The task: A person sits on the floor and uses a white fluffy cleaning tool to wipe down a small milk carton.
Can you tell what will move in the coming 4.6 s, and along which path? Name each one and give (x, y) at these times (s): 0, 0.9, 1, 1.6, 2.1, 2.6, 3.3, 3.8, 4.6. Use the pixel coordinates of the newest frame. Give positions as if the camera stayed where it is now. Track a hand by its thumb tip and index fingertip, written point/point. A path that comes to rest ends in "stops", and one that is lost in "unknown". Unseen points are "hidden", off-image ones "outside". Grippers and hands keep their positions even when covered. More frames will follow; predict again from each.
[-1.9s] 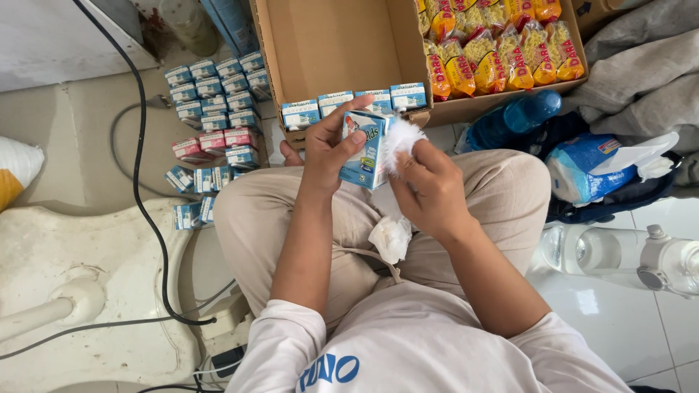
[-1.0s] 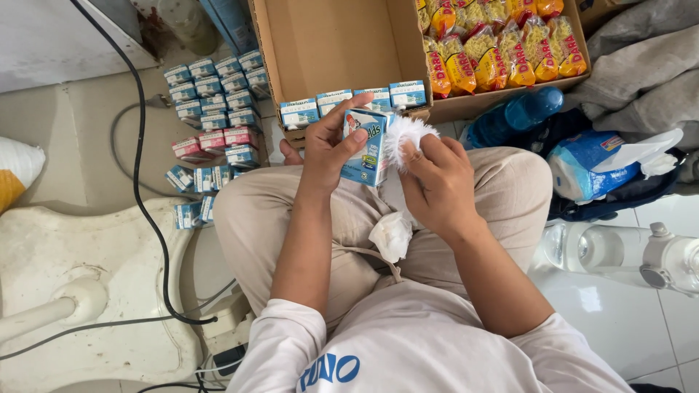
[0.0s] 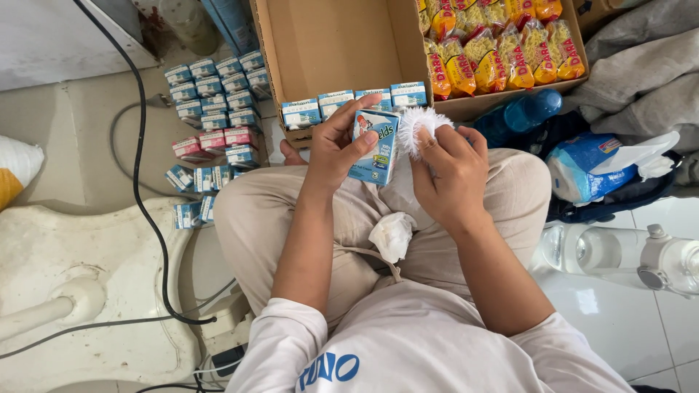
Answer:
white fluffy cleaning cloth: (415, 142) (406, 169) (406, 169) (411, 184) (410, 184) (415, 183) (416, 168) stops
left hand: (375, 135)/(374, 102) (378, 134)/(376, 97) (379, 134)/(377, 97) (381, 136)/(380, 95) (382, 136)/(381, 95) (386, 137)/(385, 97) stops
right hand: (417, 146)/(414, 136) (405, 164)/(401, 165) (405, 164)/(401, 166) (411, 164)/(403, 180) (411, 164)/(403, 177) (417, 158)/(410, 173) (401, 163)/(419, 158) (399, 161)/(421, 157) (397, 162)/(409, 142)

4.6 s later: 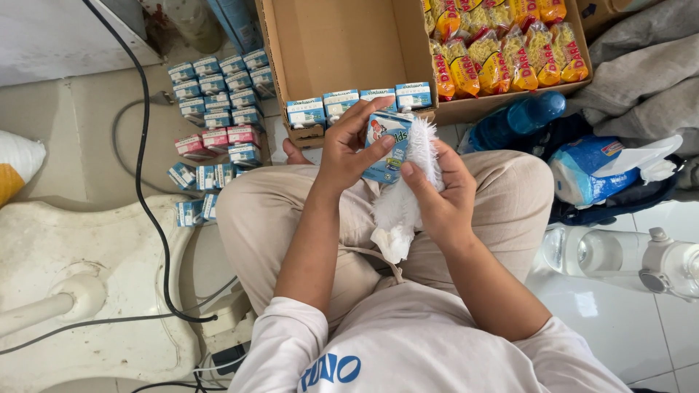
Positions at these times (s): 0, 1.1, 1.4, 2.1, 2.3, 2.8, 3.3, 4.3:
small blue milk carton: (386, 148) (374, 147) (364, 135) (365, 139) (372, 144) (359, 139) stops
white fluffy cleaning cloth: (417, 170) (406, 154) (384, 175) (388, 168) (400, 156) (386, 167) stops
left hand: (392, 135)/(389, 95) (377, 131)/(374, 98) (358, 122)/(357, 92) (357, 125)/(358, 94) (370, 132)/(365, 96) (352, 124)/(351, 90) (351, 124)/(349, 89) (351, 119)/(351, 85)
right hand: (398, 161)/(411, 141) (402, 160)/(393, 171) (381, 192)/(380, 188) (391, 183)/(383, 184) (400, 172)/(391, 171) (393, 180)/(385, 176) (386, 182)/(379, 181) (384, 185)/(379, 180)

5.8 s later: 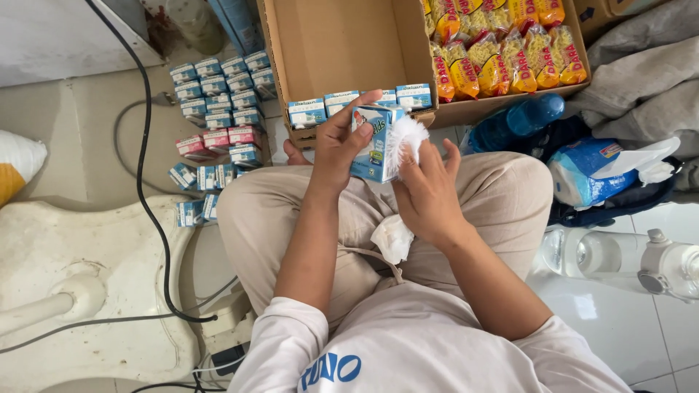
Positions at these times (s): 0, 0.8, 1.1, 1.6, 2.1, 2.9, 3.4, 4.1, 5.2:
small blue milk carton: (375, 143) (363, 117) (353, 130) (371, 133) (363, 124) (362, 119) (379, 127) (367, 130) (380, 127)
white fluffy cleaning cloth: (404, 144) (391, 157) (391, 160) (388, 151) (383, 159) (388, 161) (387, 160) (404, 94) (413, 91)
left hand: (373, 127)/(374, 96) (339, 108)/(356, 72) (341, 120)/(354, 75) (368, 127)/(372, 88) (352, 119)/(366, 97) (335, 106)/(363, 76) (349, 110)/(376, 88) (340, 111)/(373, 92) (359, 104)/(381, 90)
right hand: (397, 173)/(396, 157) (386, 183)/(389, 183) (394, 185)/(385, 172) (390, 172)/(383, 157) (393, 183)/(380, 165) (390, 183)/(384, 160) (396, 170)/(383, 165) (406, 103)/(398, 89) (420, 91)/(411, 88)

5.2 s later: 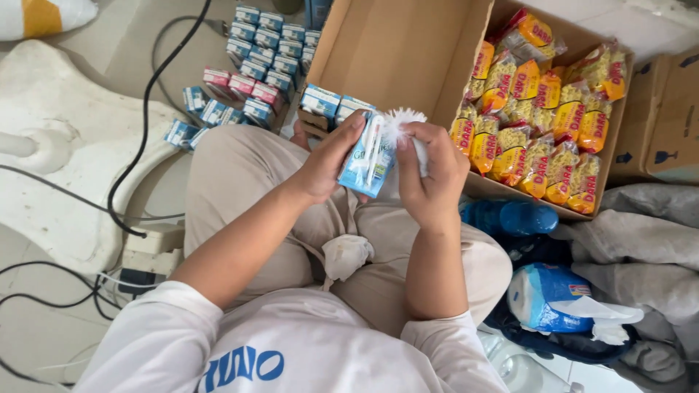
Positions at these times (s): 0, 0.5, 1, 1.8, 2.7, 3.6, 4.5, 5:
small blue milk carton: (368, 154) (363, 149) (362, 134) (361, 137) (364, 129) (366, 124) (376, 137) (355, 143)
white fluffy cleaning cloth: (406, 136) (398, 141) (388, 139) (380, 159) (385, 144) (386, 181) (435, 147) (394, 140)
left hand: (358, 125)/(385, 123) (358, 117)/(379, 122) (355, 101)/(373, 107) (354, 105)/(380, 110) (355, 99)/(380, 103) (350, 96)/(379, 95) (371, 134)/(385, 101) (385, 166)/(383, 116)
right hand: (412, 140)/(405, 134) (392, 143)/(391, 141) (380, 137)/(381, 131) (384, 168)/(370, 155) (383, 157)/(377, 131) (381, 179)/(373, 167) (419, 156)/(450, 132) (384, 192)/(386, 161)

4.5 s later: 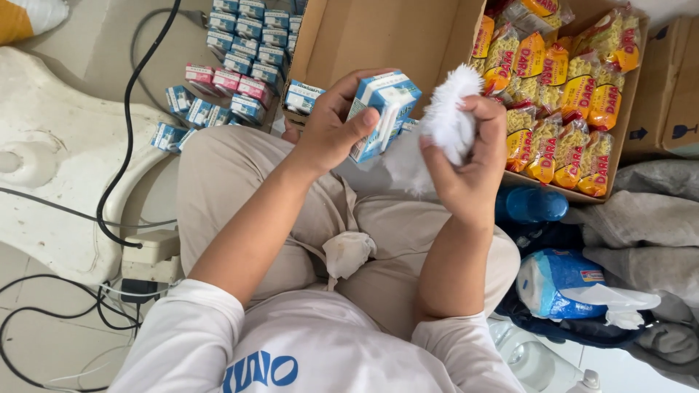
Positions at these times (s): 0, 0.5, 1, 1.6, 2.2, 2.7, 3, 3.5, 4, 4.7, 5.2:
small blue milk carton: (382, 116) (359, 123) (360, 113) (355, 131) (351, 158) (345, 147) (345, 165) (352, 162) (357, 152) (366, 123) (363, 139)
white fluffy cleaning cloth: (446, 126) (399, 118) (416, 117) (428, 134) (417, 136) (420, 139) (403, 128) (407, 124) (416, 123) (428, 117) (417, 124)
left hand: (376, 112)/(392, 76) (392, 146)/(389, 93) (396, 143)/(376, 74) (389, 170)/(379, 99) (381, 172)/(375, 135) (379, 152)/(380, 124) (373, 138)/(370, 142) (372, 125)/(367, 144) (371, 117)/(355, 140) (379, 146)/(352, 64) (385, 169)/(369, 117)
right hand: (429, 135)/(463, 108) (390, 175)/(392, 141) (394, 161)/(417, 125) (406, 178)/(409, 152) (406, 163)/(422, 143) (396, 177)/(401, 156) (364, 189)/(384, 143) (376, 203)/(419, 131) (378, 190)/(437, 127) (369, 155)/(399, 123) (374, 162)/(406, 111)

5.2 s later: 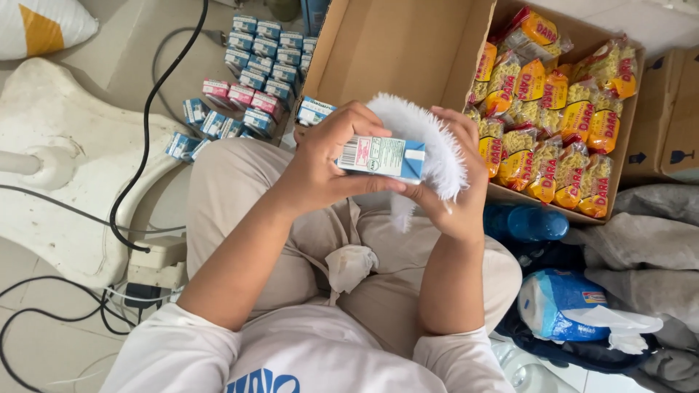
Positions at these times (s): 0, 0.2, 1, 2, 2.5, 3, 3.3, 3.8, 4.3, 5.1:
small blue milk carton: (381, 157) (381, 155) (373, 125) (383, 128) (385, 128) (374, 107) (385, 118) (391, 108) (384, 108) (360, 97)
white fluffy cleaning cloth: (431, 145) (437, 157) (422, 143) (424, 126) (417, 137) (400, 146) (420, 111) (410, 150) (406, 135) (427, 139)
left hand: (401, 186)/(388, 137) (399, 187)/(391, 137) (364, 102)/(371, 117) (371, 124)/(379, 152) (387, 130)/(390, 145) (348, 97)/(383, 124) (364, 114)/(388, 147) (374, 100)/(395, 124) (371, 104)/(389, 134) (353, 103)/(368, 108)
right hand: (389, 179)/(420, 132) (389, 183)/(420, 144) (435, 144)/(428, 148) (357, 169)/(428, 118) (370, 168)/(408, 134) (383, 182)/(398, 163) (354, 188)/(421, 117) (390, 151)/(406, 160) (378, 154)/(395, 148) (431, 155)/(430, 140)

